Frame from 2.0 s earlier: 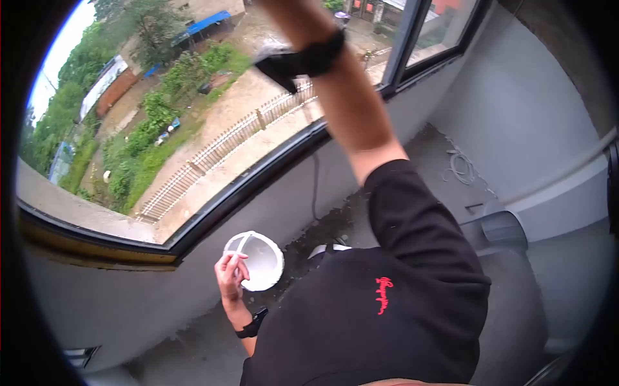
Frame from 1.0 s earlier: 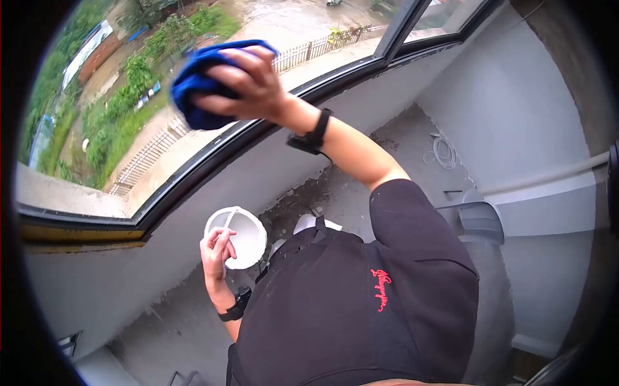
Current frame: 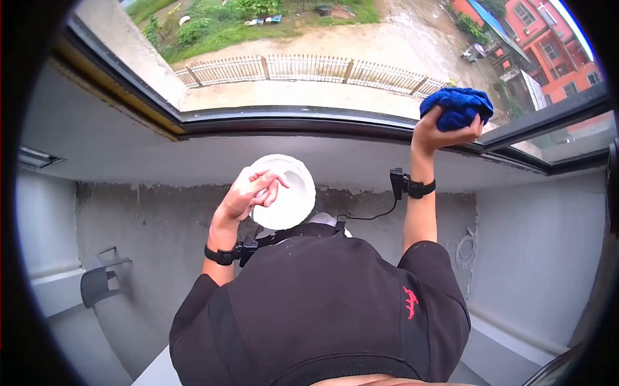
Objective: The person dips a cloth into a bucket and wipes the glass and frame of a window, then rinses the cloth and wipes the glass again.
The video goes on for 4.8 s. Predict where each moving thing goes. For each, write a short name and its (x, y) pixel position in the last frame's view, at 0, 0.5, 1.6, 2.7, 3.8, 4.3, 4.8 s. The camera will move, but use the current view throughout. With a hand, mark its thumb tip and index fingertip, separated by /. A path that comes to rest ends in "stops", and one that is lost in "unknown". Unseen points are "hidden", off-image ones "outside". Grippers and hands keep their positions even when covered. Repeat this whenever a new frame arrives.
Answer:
blue cloth: (457, 106) (362, 48) (435, 115) hidden hidden hidden hidden
small white plastic bucket: (281, 192) (257, 198) (286, 196) (347, 192) (306, 170) (315, 168) (323, 166)
left hand: (275, 173)/(286, 187) (245, 177)/(264, 191) (293, 175)/(295, 190) (350, 162)/(348, 171) (303, 167)/(302, 165) unknown
right hand: (440, 102)/(476, 113) (328, 61)/(369, 43) (419, 119)/(447, 113) unknown

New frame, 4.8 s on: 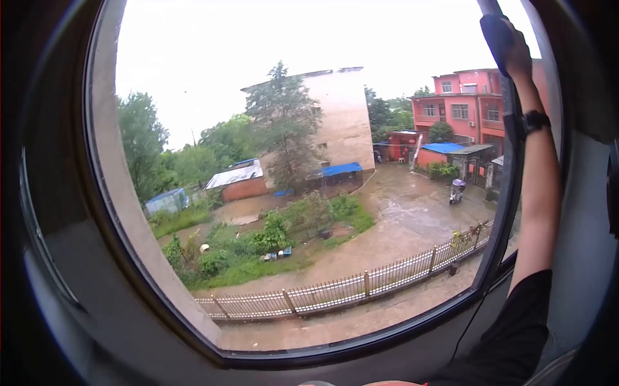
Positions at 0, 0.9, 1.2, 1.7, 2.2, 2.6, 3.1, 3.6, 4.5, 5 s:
blue cloth: (498, 41) (154, 50) (96, 128) (136, 130) (442, 71) (502, 79) (219, 69) (115, 141) (501, 92) (323, 74)
small white plastic bucket: (315, 383) outside outside outside outside outside outside outside outside outside
right hand: (488, 27)/(494, 14) (141, 60)/(136, 38) (75, 168)/(72, 136) (124, 170)/(105, 150) (432, 44)/(440, 13) (493, 65)/(507, 51) (176, 43)/(189, 24) (99, 181)/(86, 155) (492, 77)/(505, 68) (281, 64)/(303, 19)

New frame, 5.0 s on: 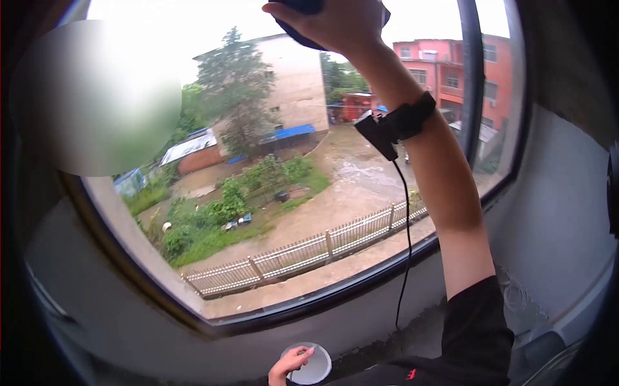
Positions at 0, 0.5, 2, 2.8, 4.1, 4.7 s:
blue cloth: (314, 19) (87, 137) (417, 59) (112, 179) (430, 233) (335, 342)
small white plastic bucket: (307, 364) (273, 382) (301, 358) (282, 385) (352, 351) (334, 368)
left hand: (313, 351)/(312, 353) (280, 365)/(281, 367) (309, 343)/(307, 344) (291, 373)/(291, 370) (352, 341)/(353, 343) (348, 359)/(331, 334)
right hand: (275, 9)/outside (73, 178)/(57, 156) (402, 44)/(421, 29) (93, 210)/(81, 198) (425, 229)/(436, 218) (338, 352)/(328, 322)

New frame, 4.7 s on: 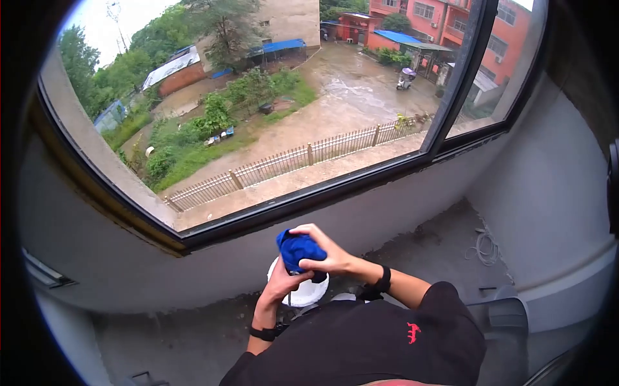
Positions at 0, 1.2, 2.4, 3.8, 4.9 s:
blue cloth: (301, 253) (290, 259) hidden (464, 85) (57, 78)
small white plastic bucket: (300, 284) (307, 270) hidden (348, 239) (234, 283)
left hand: (314, 274)/(299, 244) (301, 270)/(295, 244) unknown

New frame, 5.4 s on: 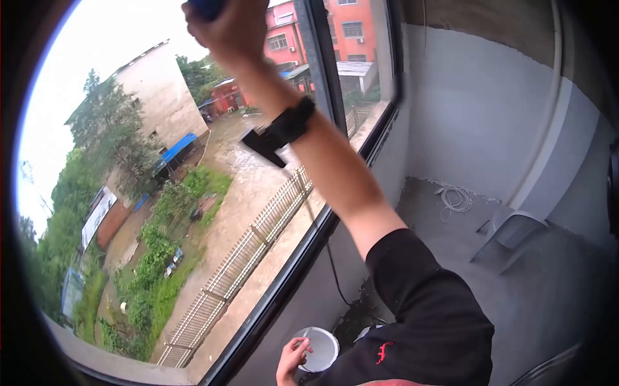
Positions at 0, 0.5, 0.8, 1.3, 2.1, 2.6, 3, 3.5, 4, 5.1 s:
blue cloth: (208, 8) (301, 18) (97, 61) hidden (231, 22) (302, 19) (67, 153) (75, 340) (250, 49) hidden
small white plastic bucket: (314, 350) (317, 352) (302, 378) outside (337, 335) (334, 335) (323, 358) (306, 381) (313, 357) outside
left hand: (307, 340)/(308, 340) (313, 338)/(314, 338) (301, 365)/(301, 362) outside/(288, 384) (331, 322)/(330, 322) (330, 323)/(330, 324) (314, 348)/(316, 347) (294, 370)/(293, 370) (298, 349)/(299, 352) outside
right hand: (188, 8)/outside (278, 11)/outside (77, 91)/(99, 25) unknown

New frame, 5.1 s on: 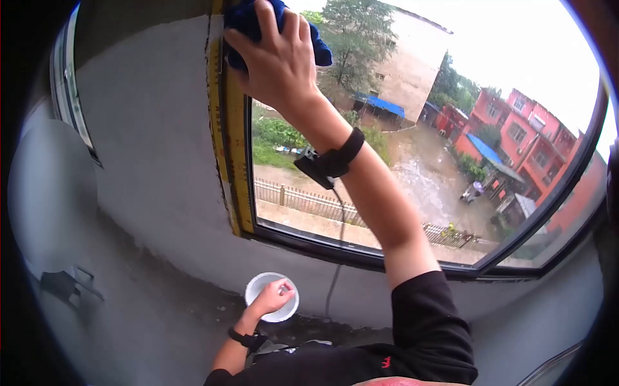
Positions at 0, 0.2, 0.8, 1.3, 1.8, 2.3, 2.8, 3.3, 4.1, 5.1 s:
blue cloth: (271, 29) (316, 44) (549, 196) (538, 157) (263, 85) (431, 154) (532, 231) (524, 157) (328, 154) (545, 162)
small white plastic bucket: (272, 297) (283, 304) (347, 319) (320, 317) (275, 312) (293, 317) (352, 317) (325, 322) (281, 317) (300, 314)
left hand: (294, 292)/(290, 291) (305, 297)/(302, 295) (360, 314)/(358, 311) (336, 314)/(339, 311) (285, 309)/(287, 306) (305, 313)/(305, 311) (358, 311)/(356, 310) (335, 314)/(333, 314) (295, 309)/(293, 309) (310, 302)/(307, 300)
right hand: (239, 65)/(230, 42) (288, 74)/(281, 49) (553, 187)/(560, 191) (536, 144)/(549, 148) (235, 106)/(230, 99) (403, 165)/(416, 157) (529, 222)/(542, 228) (508, 149)/(529, 147) (305, 176)/(304, 172) (542, 152)/(558, 159)

